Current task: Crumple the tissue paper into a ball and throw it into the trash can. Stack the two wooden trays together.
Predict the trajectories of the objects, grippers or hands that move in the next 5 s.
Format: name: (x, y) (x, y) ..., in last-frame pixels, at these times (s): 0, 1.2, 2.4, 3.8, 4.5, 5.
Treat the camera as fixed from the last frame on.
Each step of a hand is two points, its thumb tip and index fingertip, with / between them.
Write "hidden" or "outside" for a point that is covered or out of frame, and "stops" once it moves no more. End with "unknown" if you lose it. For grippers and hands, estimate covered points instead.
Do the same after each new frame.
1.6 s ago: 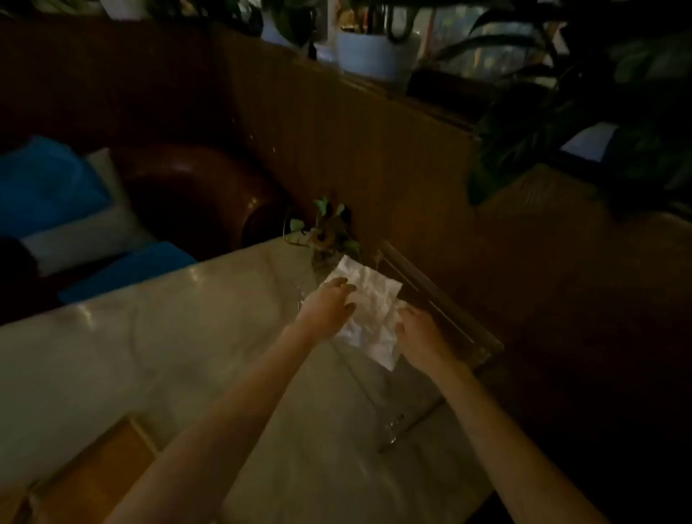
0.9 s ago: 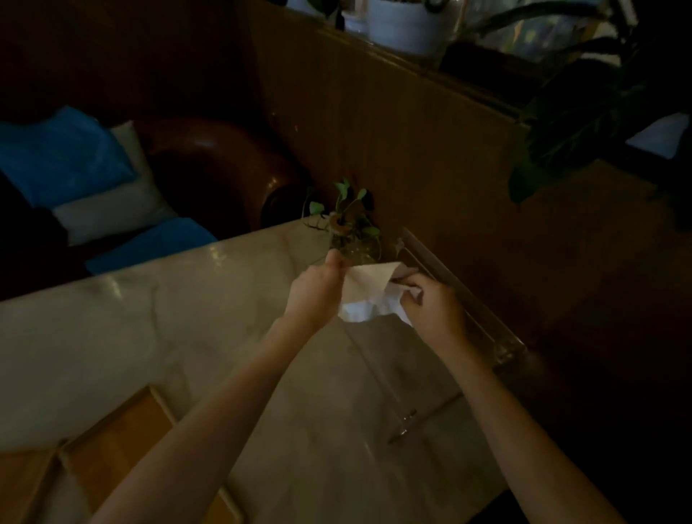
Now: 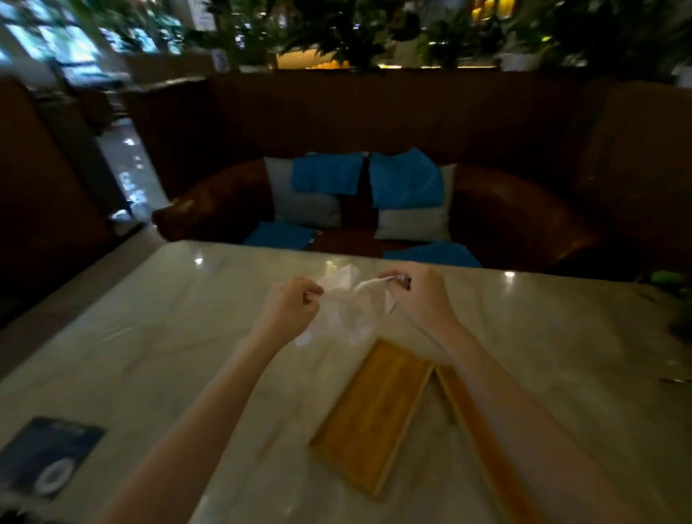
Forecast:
white tissue paper: (348, 297) outside outside hidden hidden hidden
rectangular wooden tray: (373, 414) (373, 414) (373, 414) (373, 414) (380, 416) (386, 403)
left hand: (313, 297)/(322, 290) outside outside (219, 380)/(210, 348) (330, 409)/(325, 414) (351, 415)/(355, 424)
right hand: (389, 279)/(376, 275) outside outside (254, 373)/(265, 337) (382, 452)/(396, 444) (424, 430)/(420, 415)

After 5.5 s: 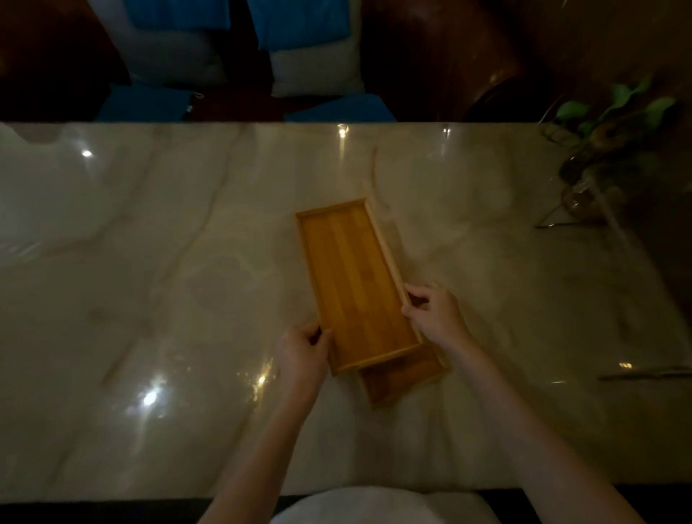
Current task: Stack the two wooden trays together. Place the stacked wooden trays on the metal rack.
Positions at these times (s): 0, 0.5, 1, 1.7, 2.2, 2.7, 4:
rectangular wooden tray: (356, 284) (374, 297) (371, 298) (315, 286) (314, 284) (313, 292) (320, 298)
rectangular wooden tray: (398, 373) (398, 373) (402, 380) (322, 373) (320, 374) (321, 380) hidden
left hand: (327, 329)/(333, 331) (350, 346)/(351, 348) (346, 339)/(349, 339) (276, 318)/(289, 324) (285, 396)/(280, 350) (281, 388)/(278, 377) (275, 292)/(286, 289)
right hand: (402, 306)/(404, 283) (414, 314)/(413, 292) (417, 310)/(417, 308) (356, 320)/(362, 312) (359, 381)/(364, 356) (361, 383)/(365, 374) (372, 302)/(371, 294)

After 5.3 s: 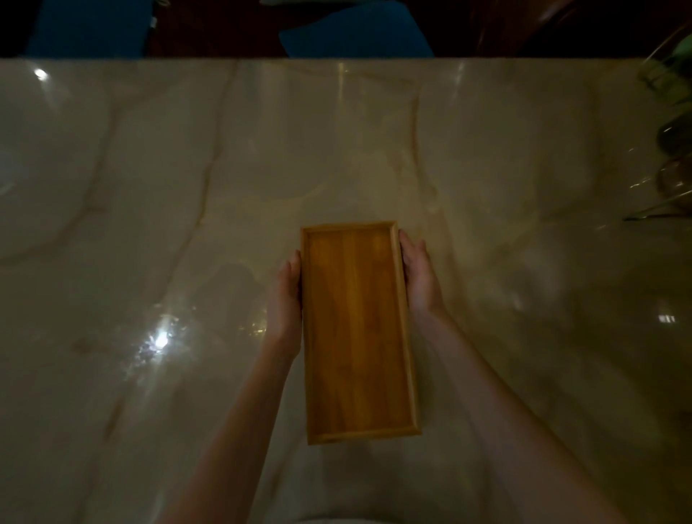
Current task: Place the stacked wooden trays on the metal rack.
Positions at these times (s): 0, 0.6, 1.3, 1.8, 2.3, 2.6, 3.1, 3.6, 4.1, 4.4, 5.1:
rectangular wooden tray: (358, 330) (357, 330) (360, 332) (362, 334) (359, 336) (360, 338) (378, 337) (631, 304) outside outside outside
rectangular wooden tray: hidden hidden hidden hidden hidden hidden (376, 425) (573, 414) outside outside outside
left hand: (296, 257)/(327, 263) (294, 235)/(312, 233) (293, 293)/(311, 291) (311, 375)/(309, 373) (310, 373)/(310, 363) (311, 373)/(315, 359) (320, 362)/(317, 347) (503, 309)/(517, 314) outside outside outside
right hand: (413, 240)/(386, 232) (414, 223)/(395, 215) (417, 280)/(411, 273) (411, 377)/(409, 359) (412, 377)/(405, 359) (410, 376)/(398, 359) (426, 371)/(414, 368) (667, 338)/(680, 351) outside outside outside

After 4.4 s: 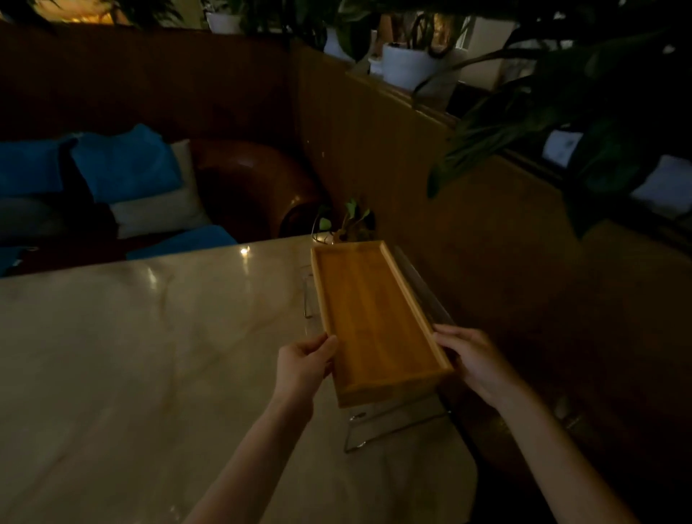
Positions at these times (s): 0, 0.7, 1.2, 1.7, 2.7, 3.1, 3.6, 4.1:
rectangular wooden tray: (375, 319) (377, 317) (373, 317) (372, 321) (399, 312) stops
rectangular wooden tray: (395, 393) (403, 380) (402, 382) (402, 386) (432, 375) (432, 375) hidden hidden
left hand: (334, 336)/(339, 333) (343, 337)/(357, 336) (342, 341)/(360, 341) (336, 311)/(353, 314) (365, 306)/(377, 303) (373, 309)/(371, 300) (411, 391)/(383, 321) (406, 384)/(384, 325)
right hand: (432, 335)/(427, 326) (426, 321)/(415, 319) (425, 323)/(410, 320) (459, 384)/(471, 379) (450, 383)/(453, 379) (452, 381)/(452, 378) (412, 377)/(429, 343) (403, 372)/(412, 344)

